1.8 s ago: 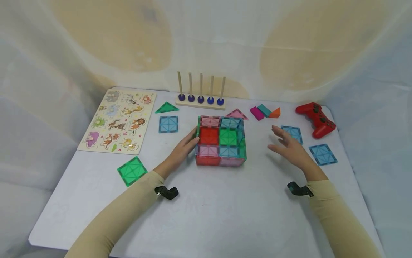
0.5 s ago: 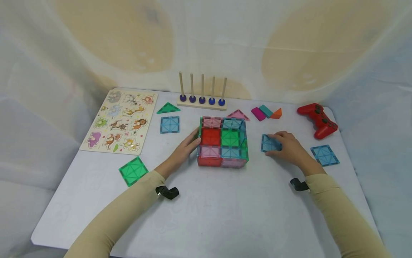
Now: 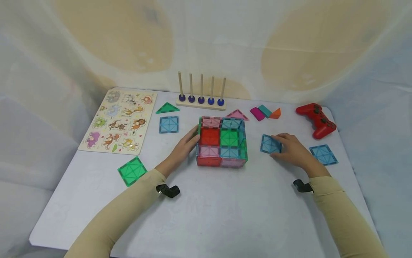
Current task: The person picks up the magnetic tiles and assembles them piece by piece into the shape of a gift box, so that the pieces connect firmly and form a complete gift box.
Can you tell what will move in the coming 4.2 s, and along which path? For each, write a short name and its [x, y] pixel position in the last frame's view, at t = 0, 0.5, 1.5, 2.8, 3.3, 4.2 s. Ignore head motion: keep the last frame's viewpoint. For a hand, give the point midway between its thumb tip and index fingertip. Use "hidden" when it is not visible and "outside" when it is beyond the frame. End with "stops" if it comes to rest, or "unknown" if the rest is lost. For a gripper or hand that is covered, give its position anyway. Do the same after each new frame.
light blue square magnetic tile: [272, 145] [270, 140] [238, 124] [232, 127] stops
left hand: [200, 130] [201, 127] [200, 126] [200, 126] [196, 128] [150, 152]
right hand: [272, 146] [271, 142] [240, 126] stops

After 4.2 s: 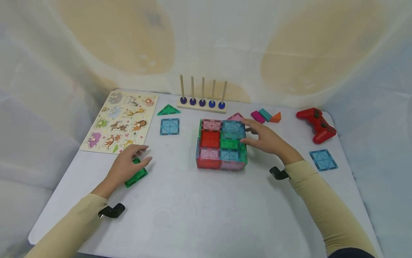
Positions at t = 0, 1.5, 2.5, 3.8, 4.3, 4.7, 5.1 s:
green square magnetic tile: [135, 172] [148, 167] [188, 130] [212, 129] stops
left hand: [151, 153] [155, 166] [195, 130] [216, 128] [210, 128] [208, 127] [203, 127]

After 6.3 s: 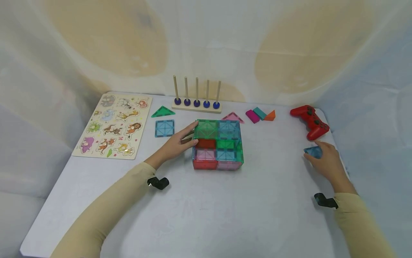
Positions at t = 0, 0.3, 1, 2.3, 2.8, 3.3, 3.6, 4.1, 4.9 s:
light blue square magnetic tile: [316, 153] [317, 154] [298, 152] [247, 153] [230, 150] stops
left hand: [199, 131] [199, 131] [199, 131] [198, 132] [199, 132] [199, 131] [199, 131] [199, 131] [178, 124]
right hand: [311, 147] [319, 154] [299, 151] [246, 154] [233, 154] [230, 153] [232, 152] [235, 151] [237, 151]

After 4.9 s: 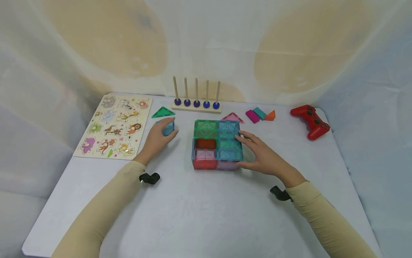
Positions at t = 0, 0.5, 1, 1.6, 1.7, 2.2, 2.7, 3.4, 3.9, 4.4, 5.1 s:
light blue square magnetic tile: [167, 128] [168, 130] [168, 133] [183, 133] [189, 136] [204, 148] stops
left hand: [177, 125] [168, 130] [168, 133] [185, 135] [190, 137] [205, 149] [208, 150] [202, 144] stops

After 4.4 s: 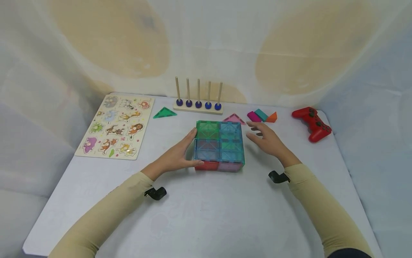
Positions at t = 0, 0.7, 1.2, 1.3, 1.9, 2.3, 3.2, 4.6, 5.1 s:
pink triangular magnetic tile: [234, 119] [233, 118] [234, 118] [233, 118] [240, 120] [244, 121] [255, 127] [230, 136] [231, 137]
right hand: [247, 129] [236, 116] [235, 117] [236, 118] [244, 120] [247, 122] [259, 125] [234, 136] [237, 141]

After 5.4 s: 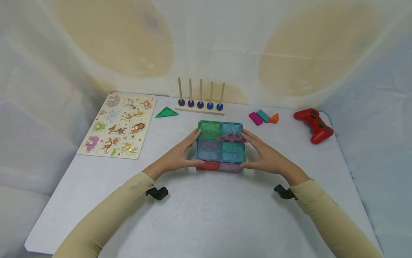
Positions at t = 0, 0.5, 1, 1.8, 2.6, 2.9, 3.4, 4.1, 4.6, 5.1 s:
green triangular magnetic tile: [167, 113] [167, 113] [167, 112] [175, 123] [176, 125] [178, 125] [202, 128] [213, 134] [211, 134] [206, 133]
left hand: [202, 146] [179, 126] [163, 115] [172, 123] [173, 126] [175, 124] [195, 128] [211, 136] [203, 137] [197, 145]

